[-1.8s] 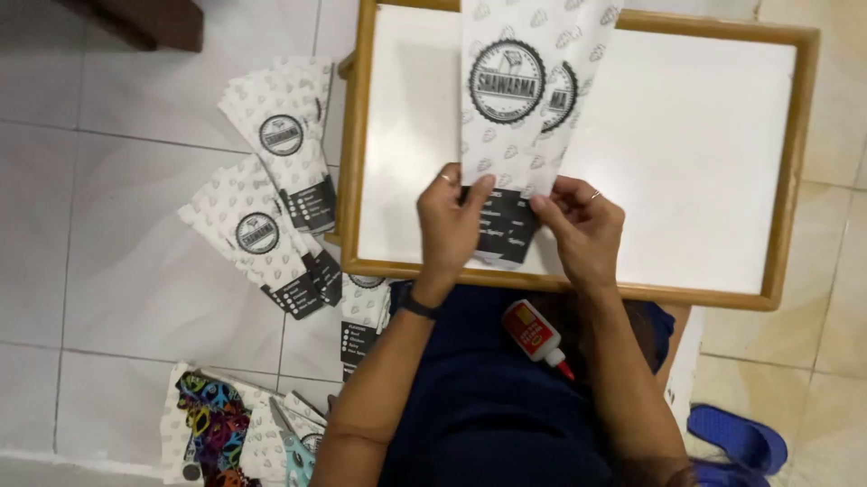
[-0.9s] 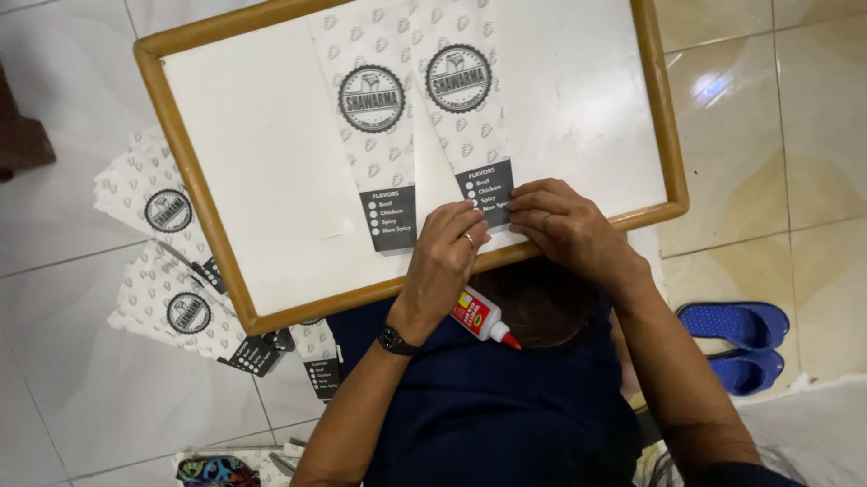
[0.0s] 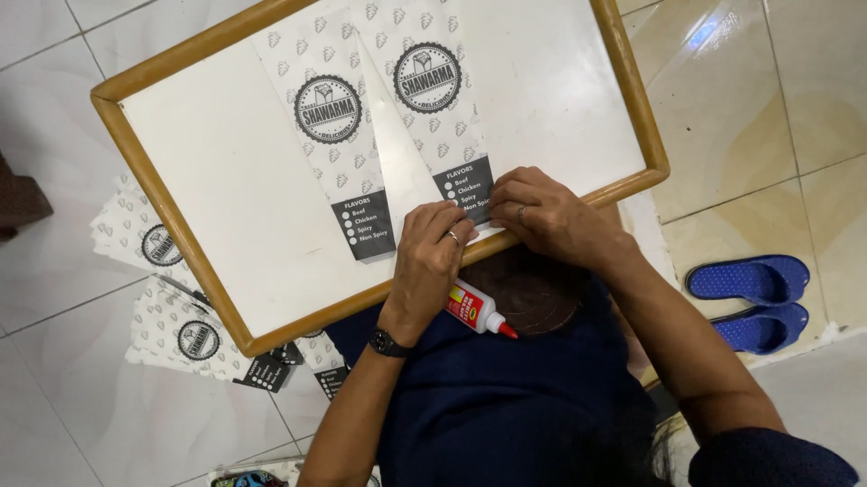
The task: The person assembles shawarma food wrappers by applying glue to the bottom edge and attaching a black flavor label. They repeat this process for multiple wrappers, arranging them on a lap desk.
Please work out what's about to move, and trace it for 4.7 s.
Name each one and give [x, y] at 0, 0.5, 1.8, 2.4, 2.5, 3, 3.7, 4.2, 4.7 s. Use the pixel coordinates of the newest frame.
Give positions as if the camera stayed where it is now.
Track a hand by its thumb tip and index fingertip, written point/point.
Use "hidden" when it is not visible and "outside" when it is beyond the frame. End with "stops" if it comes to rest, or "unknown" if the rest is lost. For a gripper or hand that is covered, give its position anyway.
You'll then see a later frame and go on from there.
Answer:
shawarma paper wrapper: [433, 97] [430, 98] [436, 94] [537, 29] stops
shawarma paper wrapper: [335, 127] [335, 127] [335, 127] [431, 84] [431, 82] [430, 91] stops
left hand: [479, 229]/[471, 224] [477, 230]/[471, 223] [441, 227]/[456, 229] [477, 187]/[474, 158] [470, 194]/[464, 178] [466, 231]/[465, 222] [469, 226]/[466, 221] [467, 221]/[465, 223] [457, 223]/[461, 212]
right hand: [487, 218]/[493, 219] [486, 213]/[492, 212] [479, 213]/[469, 201] [568, 144]/[556, 130] [537, 173]/[532, 169] [479, 217]/[480, 214] [479, 223]/[484, 213] [485, 213]/[494, 217] [489, 210]/[489, 205]

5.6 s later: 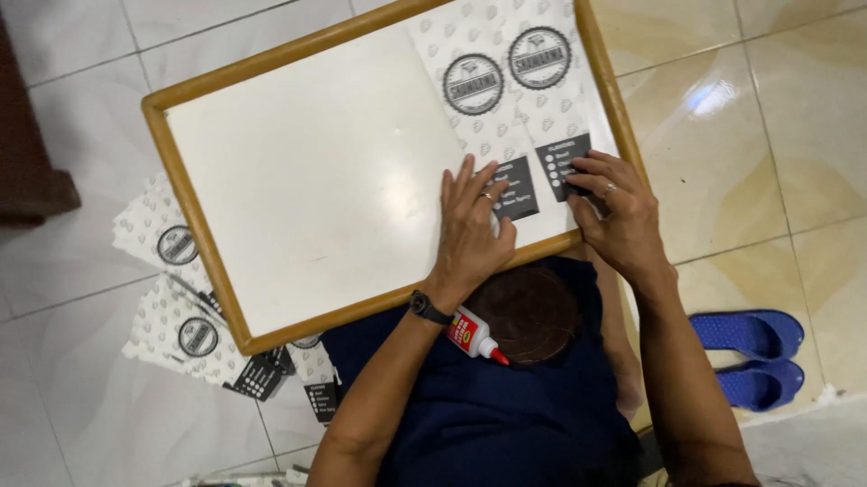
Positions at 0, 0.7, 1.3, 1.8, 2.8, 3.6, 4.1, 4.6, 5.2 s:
shawarma paper wrapper: hidden hidden hidden hidden [427, 124] [411, 125] [405, 134] stops
shawarma paper wrapper: hidden hidden hidden hidden [317, 171] [283, 166] stops
bunch of shawarma paper wrappers: [171, 245] [171, 257] [186, 249] [100, 238] [227, 187] stops
left hand: [503, 221]/[507, 183] [188, 302]/[175, 295] [227, 287]/[229, 282] [134, 302]/[100, 305] [441, 205]/[420, 181] [433, 255]/[433, 243] [440, 256]/[435, 251] [435, 250]/[428, 251] [427, 248]/[429, 242]
right hand: [569, 194]/[566, 177] [571, 193]/[571, 183] [568, 194]/[564, 185] [564, 193]/[560, 187] [441, 237]/[437, 233] [444, 243]/[441, 241] [441, 242]/[445, 242] [448, 245]/[453, 246] [457, 238]/[451, 237]

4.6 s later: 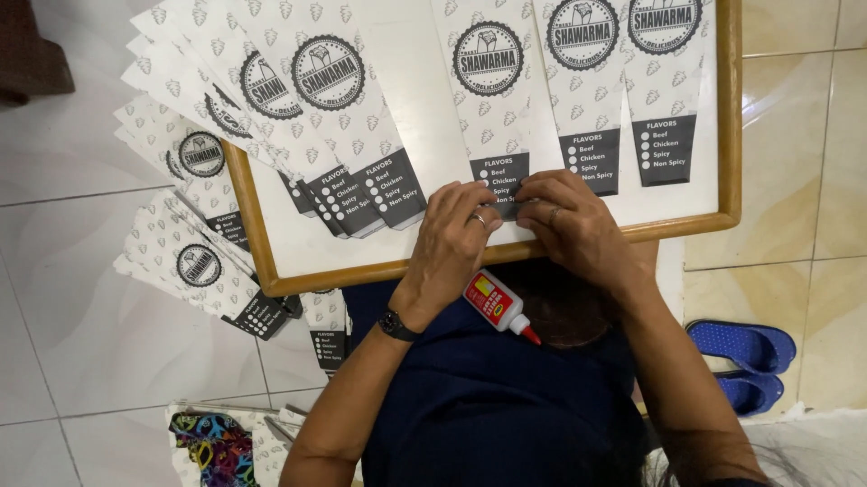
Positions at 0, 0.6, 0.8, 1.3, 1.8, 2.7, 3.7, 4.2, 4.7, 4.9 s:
shawarma paper wrapper: [490, 78] [492, 78] [492, 77] [532, 63] stops
shawarma paper wrapper: [339, 91] [339, 91] [339, 91] [339, 91] [340, 89] [454, 73] [454, 73] [458, 71] [469, 74] [469, 74]
shawarma paper wrapper: [279, 101] [279, 101] [279, 101] [279, 101] [279, 101] [279, 101] [279, 101] [279, 101] [283, 104] [296, 109]
left hand: [502, 219]/[492, 219] [493, 215]/[496, 209] [496, 214]/[501, 192] [537, 202]/[544, 175] [408, 192]/[413, 148] [469, 221]/[469, 213] [463, 209]/[458, 209] [472, 210]/[480, 188] [352, 180]/[335, 150] [364, 190]/[338, 153]
right hand: [518, 216]/[523, 219] [526, 210]/[523, 208] [548, 200]/[528, 200] [600, 188]/[602, 171] [596, 182]/[604, 164] [478, 209]/[480, 205] [486, 205]/[491, 206] [538, 204]/[536, 191] [483, 206]/[476, 184] [380, 231]/[359, 204]

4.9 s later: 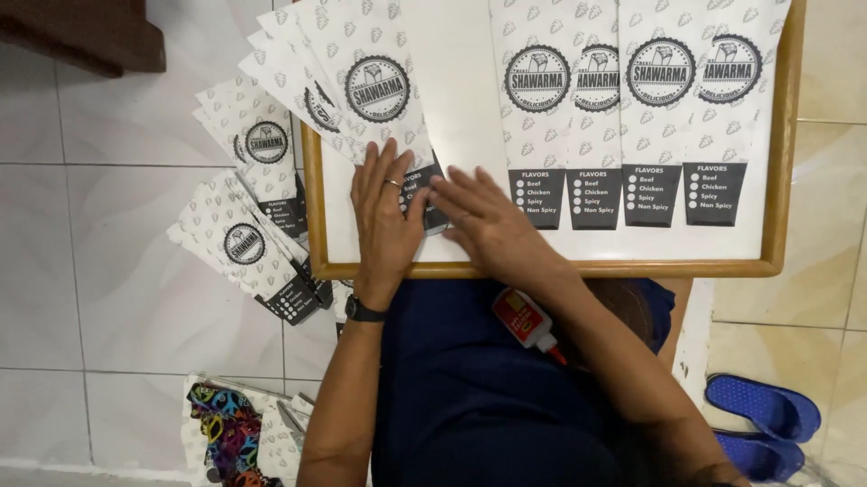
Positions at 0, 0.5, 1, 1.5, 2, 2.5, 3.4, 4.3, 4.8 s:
shawarma paper wrapper: [385, 107] [455, 95] [466, 98] stops
shawarma paper wrapper: hidden hidden hidden hidden hidden hidden [348, 108] [385, 101] [377, 105]
shawarma paper wrapper: hidden [346, 103] [347, 105] [347, 105] [347, 105] [345, 106] [235, 129] [249, 152] [234, 157]
bunch of shawarma paper wrappers: [339, 108] [339, 108] [339, 108] [339, 108] [339, 108] [337, 111] [267, 121] [256, 150] [176, 165]
left hand: [426, 190]/[410, 152] [372, 190]/[366, 141] [480, 234]/[476, 224] [477, 226]/[468, 224] [470, 221]/[468, 217] [374, 159]/[305, 148] [301, 170]/[259, 156] [259, 185]/[227, 175] [402, 238]/[401, 231]
right hand: [436, 230]/[422, 201] [470, 233]/[478, 192] [490, 227]/[490, 214] [486, 230]/[492, 226] [496, 224]/[498, 217] [502, 226]/[495, 217] [386, 168]/[376, 139] [395, 198]/[404, 170] [408, 224]/[408, 225]

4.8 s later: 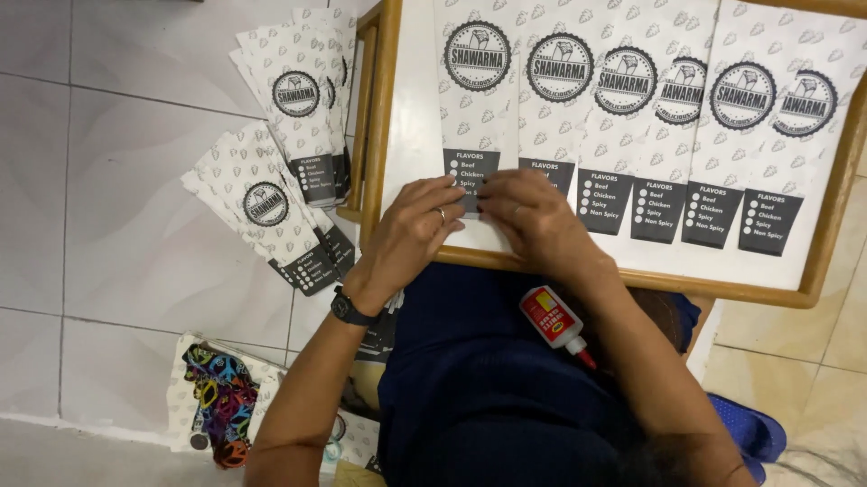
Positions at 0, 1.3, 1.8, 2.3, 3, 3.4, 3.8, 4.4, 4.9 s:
shawarma paper wrapper: [475, 77] [488, 84] [486, 85] [501, 81] stops
shawarma paper wrapper: [299, 106] [299, 106] [299, 106] [301, 105] [344, 74] [420, 74] [429, 65] [433, 72] [435, 72]
left hand: [464, 222]/[463, 214] [472, 211]/[463, 222] [431, 198]/[456, 201] [315, 172]/[288, 159] [331, 119]/[289, 90] [401, 159]/[399, 108] [428, 153]/[420, 139] [420, 216]/[417, 206] [421, 202]/[411, 203]
right hand: [478, 208]/[476, 209] [494, 212]/[496, 215] [497, 218]/[493, 214] [493, 212]/[486, 209] [495, 212]/[483, 202] [495, 213]/[480, 193] [498, 212]/[481, 189] [432, 207]/[435, 206] [432, 205]/[438, 206]

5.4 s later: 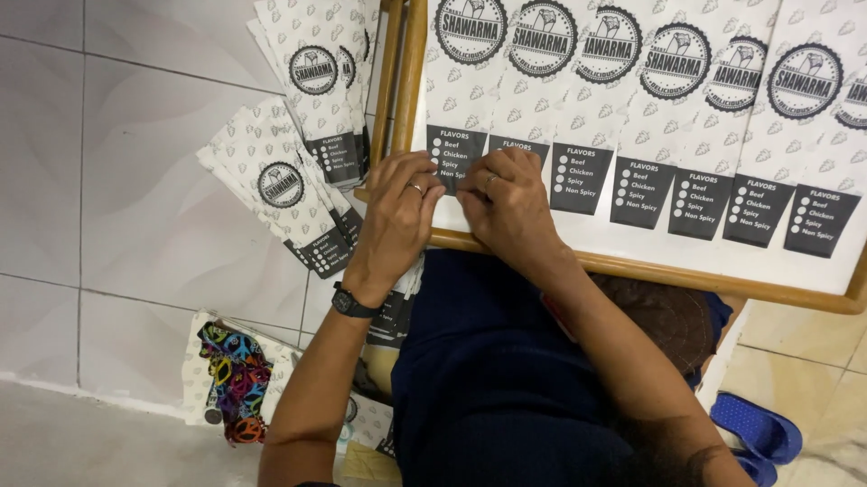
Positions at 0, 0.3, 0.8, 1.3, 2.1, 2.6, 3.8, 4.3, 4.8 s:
white glue bottle with red tip: [561, 317] [561, 317] [561, 317] [582, 318] outside outside outside outside outside
left hand: [446, 184]/[437, 188] [441, 182]/[441, 180] [440, 184]/[458, 180] [655, 190]/[682, 182] [802, 259]/[823, 227] [787, 264]/[816, 226] stops
right hand: [463, 188]/[464, 189] [463, 192]/[463, 191] [523, 216]/[523, 213] [589, 328]/[607, 328] outside outside outside outside outside

